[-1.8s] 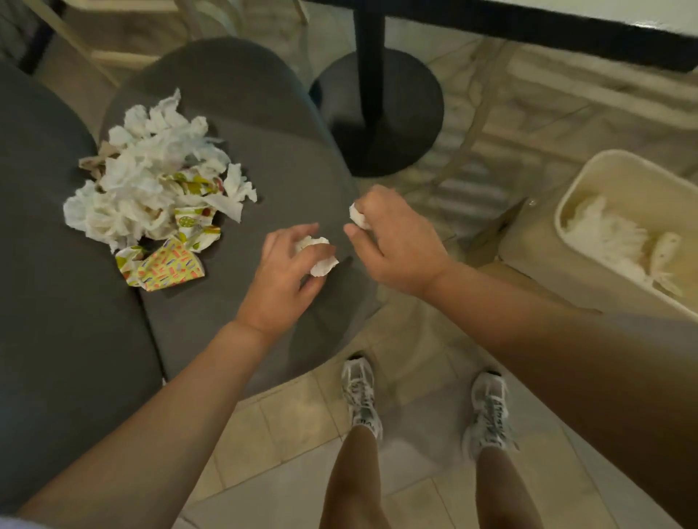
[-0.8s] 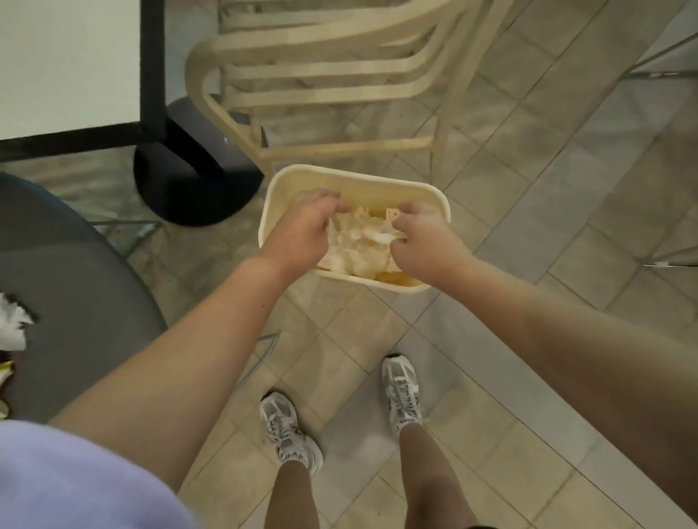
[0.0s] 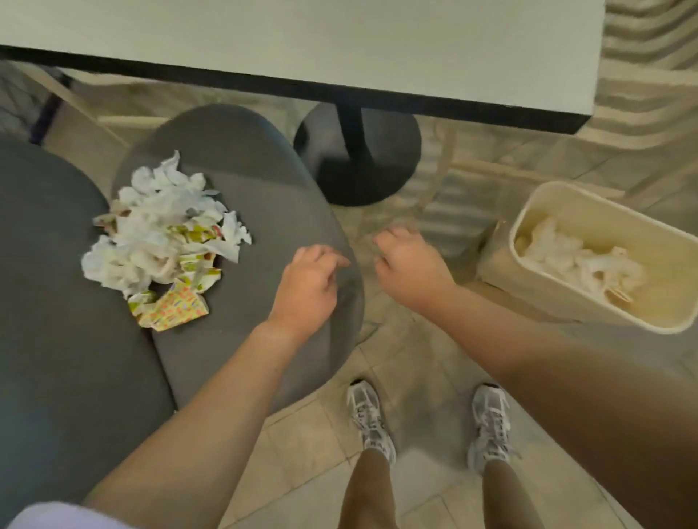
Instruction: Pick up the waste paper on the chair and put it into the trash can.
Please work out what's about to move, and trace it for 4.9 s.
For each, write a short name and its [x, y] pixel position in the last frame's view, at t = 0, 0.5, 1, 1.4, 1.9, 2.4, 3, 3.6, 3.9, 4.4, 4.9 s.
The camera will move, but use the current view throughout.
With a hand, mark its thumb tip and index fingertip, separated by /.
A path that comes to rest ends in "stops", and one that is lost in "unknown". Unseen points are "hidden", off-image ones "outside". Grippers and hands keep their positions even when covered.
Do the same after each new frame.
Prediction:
crushed green-patterned paper cup with tissue: [200, 270] [200, 270] [199, 268] [198, 266] [223, 290] [294, 298] [631, 254] [570, 275] [566, 274] [559, 273] hidden
crumpled white tissue: [230, 237] [230, 237] [225, 223] [243, 238] [248, 257] [324, 262] [633, 241] [617, 267] [635, 270] [609, 263] [615, 255]
left hand: [326, 274]/[345, 268] [213, 290]/[220, 261] [240, 255]/[224, 233] [225, 266]/[235, 258] [215, 261]/[226, 254] [301, 272]/[315, 269] [629, 239]/[657, 219] [567, 266]/[572, 261] [592, 242]/[596, 228] [586, 233]/[560, 246] [475, 229]/[480, 207]
right hand: [380, 258]/[379, 244] [236, 250]/[236, 229] [239, 239]/[225, 230] [254, 235]/[252, 237] [266, 245]/[263, 241] [343, 260]/[339, 247] [630, 245]/[623, 247] [644, 286]/[626, 272] [660, 271]/[639, 263] [624, 279]/[605, 272] [506, 235]/[495, 218]

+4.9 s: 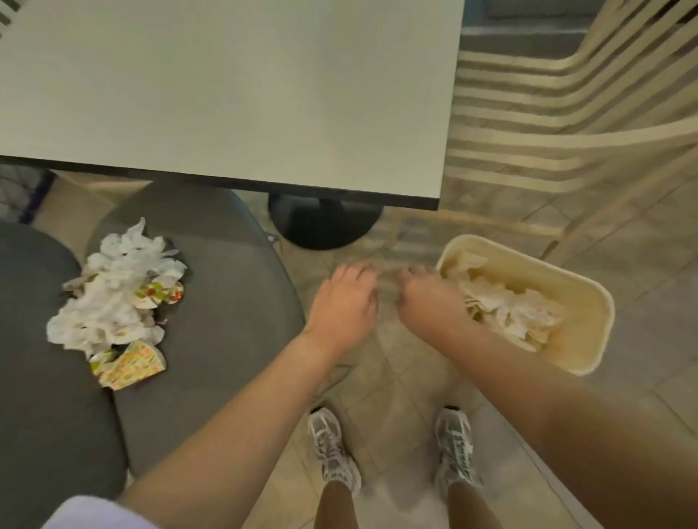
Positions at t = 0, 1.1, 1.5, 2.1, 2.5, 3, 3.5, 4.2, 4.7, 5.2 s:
flattened yellow patterned paper cup: [135, 365] [150, 361] [158, 368] [183, 368] [195, 387] [149, 365] [100, 386] [137, 343] [248, 279] [471, 262]
long crumpled white tissue: hidden [121, 326] [115, 332] [157, 337] [172, 342] [175, 344] [163, 373] [159, 349] [299, 298] [531, 280]
left hand: [372, 288]/[380, 266] [144, 364]/[131, 350] [148, 366]/[146, 354] [169, 377]/[177, 361] [192, 381]/[193, 366] [144, 368]/[141, 374] [93, 385]/[137, 367] [152, 330]/[179, 322] [272, 281]/[287, 278] [460, 263]/[482, 263]
right hand: [403, 291]/[397, 273] [147, 340]/[135, 340] [146, 344]/[143, 344] [182, 340]/[182, 342] [203, 330]/[184, 327] [192, 349]/[181, 332] [191, 368]/[168, 329] [177, 328]/[170, 307] [317, 300]/[310, 286] [548, 286]/[535, 285]

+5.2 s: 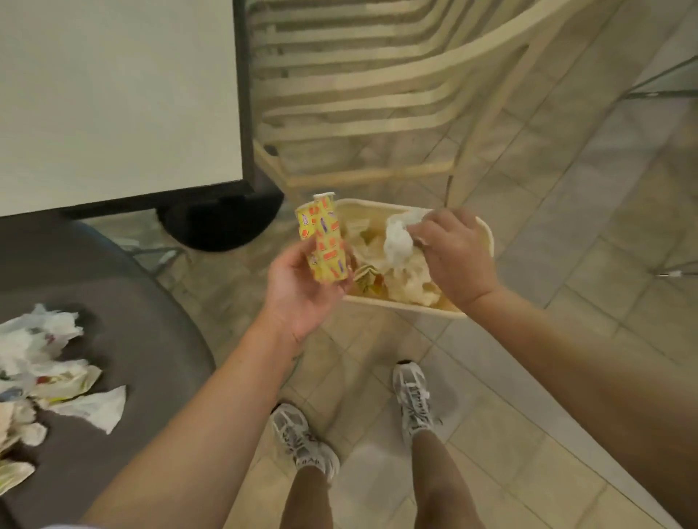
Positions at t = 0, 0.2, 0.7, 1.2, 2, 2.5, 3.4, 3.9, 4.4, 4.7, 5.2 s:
flattened yellow patterned paper cup: [324, 239] [368, 234] [375, 278] [371, 270] [365, 257] stops
long crumpled white tissue: [400, 237] [408, 270] [401, 270] [404, 281] [368, 287] stops
flat white tissue piece: [96, 408] [96, 408] [96, 408] [96, 408] [96, 408] [96, 408] [21, 435] outside outside outside outside
crushed fruit-print paper cup: [65, 381] [65, 381] [65, 381] [65, 381] [65, 381] [58, 391] [78, 399] [60, 414] [46, 428] [21, 475] [88, 393]
long twisted white tissue strip: outside outside outside outside outside outside outside outside outside [35, 380] outside
left hand: [322, 240]/[342, 235] [361, 238]/[353, 224] [371, 271]/[370, 274] [397, 268]/[403, 275] [140, 384]/[151, 360] [90, 424]/[54, 408] [27, 427]/[27, 427] outside outside/[32, 399] [23, 379]/[76, 383] outside
right hand: [425, 235]/[414, 237] [426, 258]/[418, 251] [415, 290]/[415, 270] [415, 290]/[413, 284] [172, 341]/[164, 320] [67, 399]/[50, 390] [80, 407]/[62, 385] [70, 428]/[51, 396] [68, 435]/[46, 414] [49, 477]/[26, 458] [106, 409]/[103, 381]

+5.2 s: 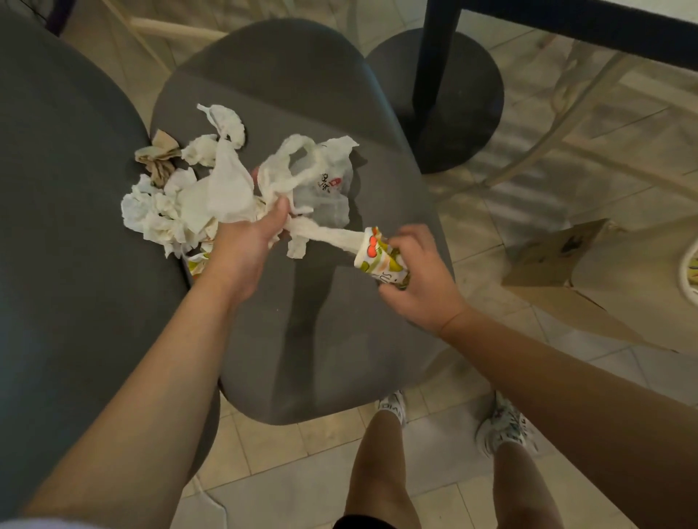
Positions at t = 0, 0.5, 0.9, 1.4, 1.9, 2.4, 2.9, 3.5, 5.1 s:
flat white tissue piece: [229, 185] [364, 234] [667, 233] outside outside outside hidden hidden hidden
crushed fruit-print paper cup: [383, 259] [428, 242] [683, 258] outside outside outside stops
long twisted white tissue strip: [286, 185] [404, 282] [684, 297] outside outside outside stops
translucent white plastic wrapper: [325, 182] [325, 182] [325, 182] [325, 182] [325, 182] [325, 182] [325, 182] [338, 186] outside
small white tissue scrap: [298, 240] [298, 240] [298, 240] [298, 240] [298, 240] [298, 240] [298, 240] [304, 214] outside
left hand: [287, 200]/[282, 185] [403, 242]/[419, 231] [651, 254]/outside outside outside/[693, 292] [579, 257]/[586, 245] [309, 260]/[284, 212] [314, 237]/[310, 211] outside
right hand: [381, 282]/[385, 252] [395, 264]/[414, 213] [633, 275]/[668, 231] outside outside [641, 261]/[633, 244] [335, 231]/[340, 185] [346, 209]/[331, 188] outside

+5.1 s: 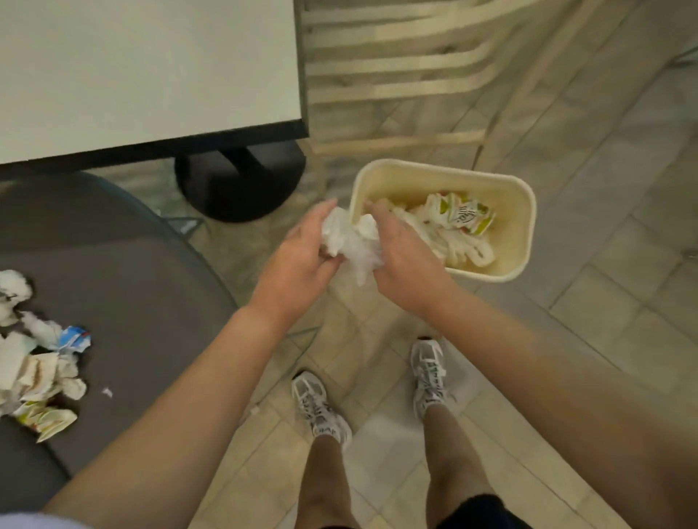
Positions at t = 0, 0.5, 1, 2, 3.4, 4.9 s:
translucent white plastic wrapper: [360, 245] [452, 231] [433, 240] [469, 249] stops
small white tissue scrap: [337, 230] [431, 223] hidden hidden hidden hidden
dotted white paper napkin: [41, 375] [41, 375] [41, 375] [41, 375] [56, 357] [329, 225]
left hand: [348, 256]/[337, 204] [425, 225]/[429, 213] [388, 244]/[393, 244] [188, 292]/[192, 271] [61, 381]/[58, 362] [313, 212]/[313, 190]
right hand: [370, 260]/[366, 211] [486, 237]/[469, 204] [457, 254]/[450, 252] [211, 281]/[220, 259] [101, 329]/[91, 330] [389, 226]/[364, 206]

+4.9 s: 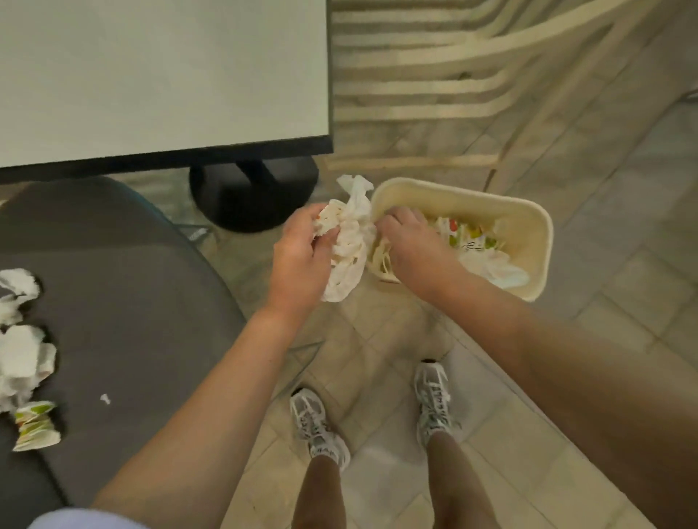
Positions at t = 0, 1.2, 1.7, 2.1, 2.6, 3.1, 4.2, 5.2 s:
dotted white paper napkin: [345, 240] [430, 243] [416, 241] [416, 241] [416, 241] [416, 241] [416, 241] hidden
crushed green-striped paper cup: [36, 425] [36, 425] [36, 425] [36, 425] [36, 425] [57, 390] [128, 345] [426, 222]
flattened white paper cup: [20, 350] [20, 350] [20, 350] [20, 350] [20, 350] [12, 342] [146, 302] [468, 239]
left hand: [330, 226]/[331, 204] [414, 253]/[426, 244] [262, 273]/[281, 262] [104, 374]/[102, 345] [61, 413]/[22, 395] [59, 398]/[40, 379] [149, 349]/[123, 327] [429, 244]/[423, 202]
right hand: [404, 244]/[380, 222] [474, 221]/[464, 218] [301, 267]/[291, 257] [138, 349]/[135, 331] [45, 375]/[30, 362] [69, 347]/[41, 336] [168, 288]/[153, 255] [492, 241]/[491, 206]

